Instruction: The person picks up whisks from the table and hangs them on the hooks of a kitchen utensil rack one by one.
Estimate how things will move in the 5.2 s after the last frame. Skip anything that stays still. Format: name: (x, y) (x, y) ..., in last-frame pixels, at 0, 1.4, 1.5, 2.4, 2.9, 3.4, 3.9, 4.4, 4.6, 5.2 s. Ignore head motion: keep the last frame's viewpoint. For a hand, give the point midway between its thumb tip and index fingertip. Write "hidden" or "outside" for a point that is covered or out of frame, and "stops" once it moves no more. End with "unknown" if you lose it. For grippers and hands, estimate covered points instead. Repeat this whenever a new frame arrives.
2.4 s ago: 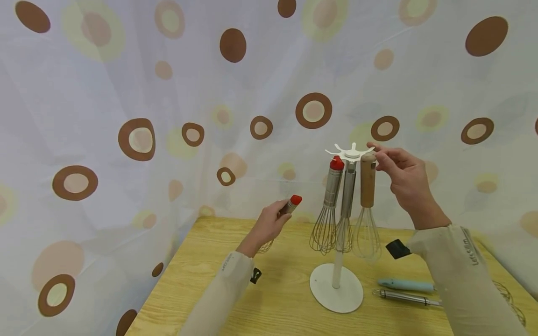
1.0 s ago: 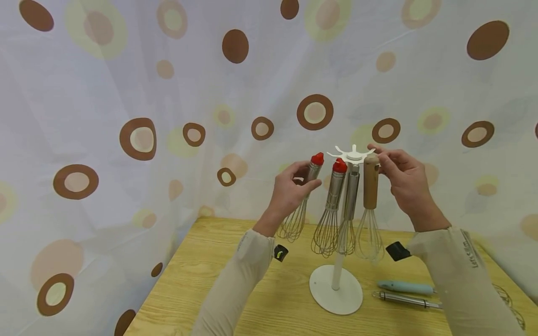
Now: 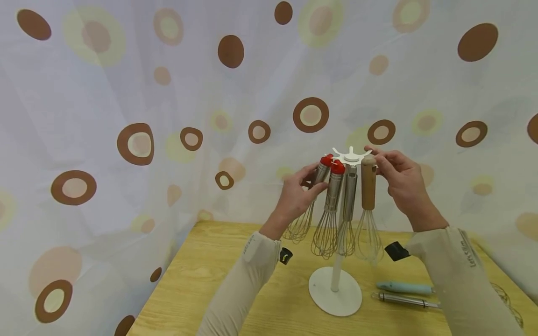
all-steel whisk with hanging loop: (432, 304) (432, 304) (432, 304) (432, 304) (438, 304) (436, 302) (435, 298) (424, 289) (417, 279) (399, 255)
left hand: (329, 174) (333, 159) (335, 159) (335, 157) (332, 157) (330, 158) stops
right hand: (376, 161) (382, 201) (382, 210) (392, 287) (397, 294) (397, 296) (394, 290) (392, 273) (389, 261) (384, 232)

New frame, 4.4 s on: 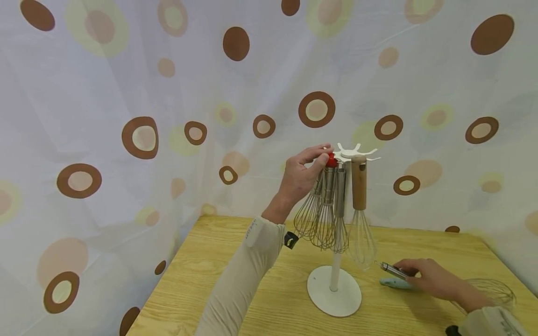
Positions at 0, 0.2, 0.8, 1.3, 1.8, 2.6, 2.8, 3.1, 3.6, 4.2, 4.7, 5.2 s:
all-steel whisk with hanging loop: (430, 287) (423, 277) (406, 253) (394, 231) (385, 213) (380, 211) (378, 212) (369, 215) (363, 216) (364, 217) (348, 217) (348, 217)
white rotating utensil rack: (339, 234) (338, 234) (338, 234) (338, 234) (335, 235) (331, 235) (331, 235) (331, 236) stops
left hand: (334, 154) (334, 154) (333, 153) (333, 154) (331, 153) (327, 152) (327, 151) (327, 151) (325, 155) (329, 162) (326, 162) (323, 161)
right hand: (397, 271) (394, 259) (390, 229) (389, 203) (383, 187) (374, 182) (371, 184) (366, 187) (362, 188) (362, 190) (365, 202) (373, 233)

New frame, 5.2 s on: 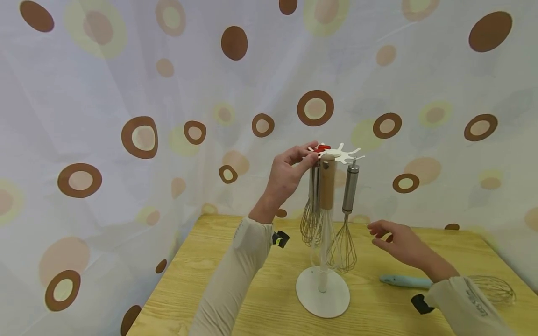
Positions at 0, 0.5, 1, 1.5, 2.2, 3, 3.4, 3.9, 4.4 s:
light blue handled whisk: (432, 285) (432, 285) (442, 286) (439, 284) (440, 283) (400, 251) (394, 245) (378, 218) (366, 197)
right hand: (371, 231) (384, 261) (400, 274) (401, 275) (396, 273) (377, 235) (375, 221) (373, 194) (364, 173)

